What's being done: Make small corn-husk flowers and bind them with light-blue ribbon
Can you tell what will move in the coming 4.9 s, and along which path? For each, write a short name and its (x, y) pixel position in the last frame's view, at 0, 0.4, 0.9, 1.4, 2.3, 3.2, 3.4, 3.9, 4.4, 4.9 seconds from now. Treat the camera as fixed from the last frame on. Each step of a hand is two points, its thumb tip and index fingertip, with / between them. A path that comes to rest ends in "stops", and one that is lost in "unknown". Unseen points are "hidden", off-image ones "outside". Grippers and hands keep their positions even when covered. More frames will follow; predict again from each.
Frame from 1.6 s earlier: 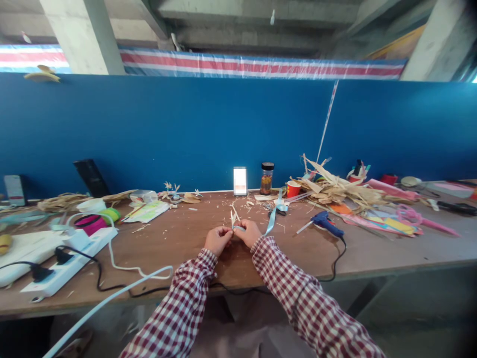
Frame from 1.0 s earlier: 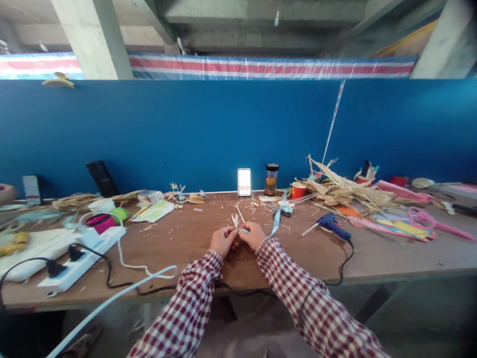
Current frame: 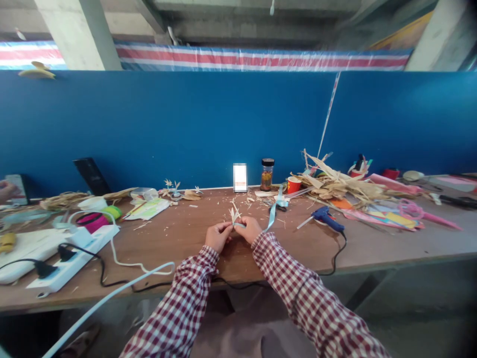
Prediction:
small corn-husk flower: (233, 217) (232, 217) (233, 218) (234, 219) (232, 224) (232, 229) (231, 229) (230, 228) stops
left hand: (233, 226)/(234, 223) (232, 227)/(233, 225) (233, 228)/(234, 225) (233, 227)/(233, 225) (232, 232)/(232, 234) (230, 238)/(230, 239) (227, 239)/(228, 239) (227, 232)/(227, 241) (230, 228)/(229, 234) (232, 229)/(233, 229)

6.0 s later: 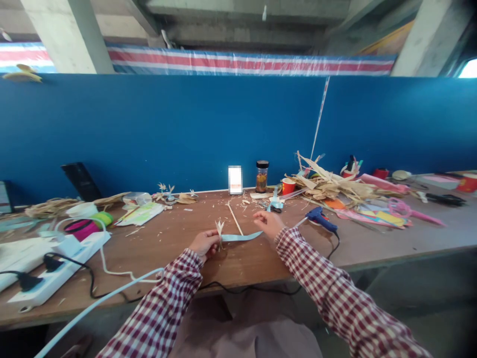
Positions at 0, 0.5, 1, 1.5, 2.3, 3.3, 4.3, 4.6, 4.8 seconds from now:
small corn-husk flower: (219, 229) (215, 230) (214, 230) (215, 230) (212, 233) stops
light-blue ribbon: (246, 237) (250, 234) (253, 233) (255, 233) (248, 233) (249, 233) (249, 233) (249, 233) (260, 221)
blue hot glue gun: (318, 217) (318, 217) (318, 217) (318, 217) (324, 209) (331, 191) (333, 188) (334, 188) (304, 200)
thin whitish tape ring: hidden hidden hidden hidden (317, 216) (309, 197) (297, 225) stops
left hand: (225, 237)/(223, 234) (220, 237)/(218, 233) (222, 233)/(218, 234) (220, 234)/(218, 235) (216, 238)/(212, 230) (213, 236)/(208, 230) (210, 237)/(208, 231) (207, 241)/(210, 238) (203, 253)/(207, 251)
right hand: (255, 221)/(253, 217) (276, 214)/(274, 214) (314, 208)/(313, 210) (334, 218)/(335, 220) (328, 215)/(330, 211) (335, 202)/(339, 199) (337, 197)/(334, 197) (338, 192)/(329, 194) (301, 209)/(294, 211)

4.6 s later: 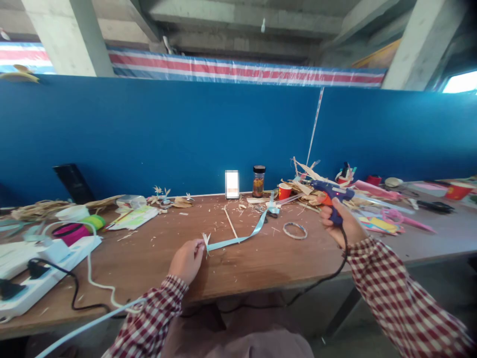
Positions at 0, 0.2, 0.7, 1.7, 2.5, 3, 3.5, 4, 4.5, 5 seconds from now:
light-blue ribbon: (245, 239) (246, 229) stops
blue hot glue gun: (329, 194) (300, 206) (233, 233) (224, 240) stops
left hand: (203, 246)/(206, 243) (199, 258)/(203, 257) (211, 264)/(214, 262) (214, 267)/(214, 260) stops
right hand: (333, 198)/(324, 200) (297, 215)/(290, 216) (234, 248)/(234, 250) (230, 240)/(227, 256) (229, 241)/(227, 257) (227, 240)/(228, 258) (227, 241)/(229, 258) (227, 241)/(231, 257) stops

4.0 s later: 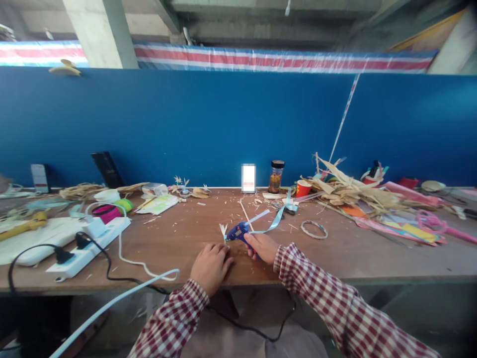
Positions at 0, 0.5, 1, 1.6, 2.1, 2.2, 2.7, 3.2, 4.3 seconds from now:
blue hot glue gun: (241, 232) (242, 230) (243, 230) (243, 229) (244, 229) (243, 230) (245, 228) (247, 226) (318, 224)
right hand: (245, 233)/(248, 249) (247, 230)/(248, 247) (248, 231)/(249, 248) (248, 229)/(249, 246) (249, 230)/(250, 247) (249, 231)/(250, 248) (251, 228)/(251, 245) (253, 226)/(253, 243) (325, 231)/(326, 225)

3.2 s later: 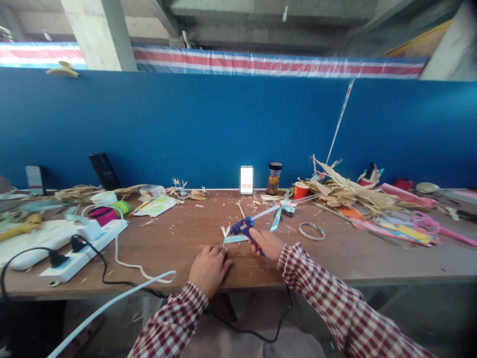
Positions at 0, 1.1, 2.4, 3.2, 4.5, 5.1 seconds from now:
blue hot glue gun: (245, 228) (316, 226) (319, 229) stops
left hand: (232, 259)/(228, 251) (229, 259)/(228, 250) (228, 226)/(225, 232) (227, 230)/(227, 230) stops
right hand: (251, 227)/(251, 245) (322, 232)/(324, 226) (235, 233)/(232, 232) (233, 235)/(229, 235) (234, 236)/(233, 237) (231, 239)/(233, 238)

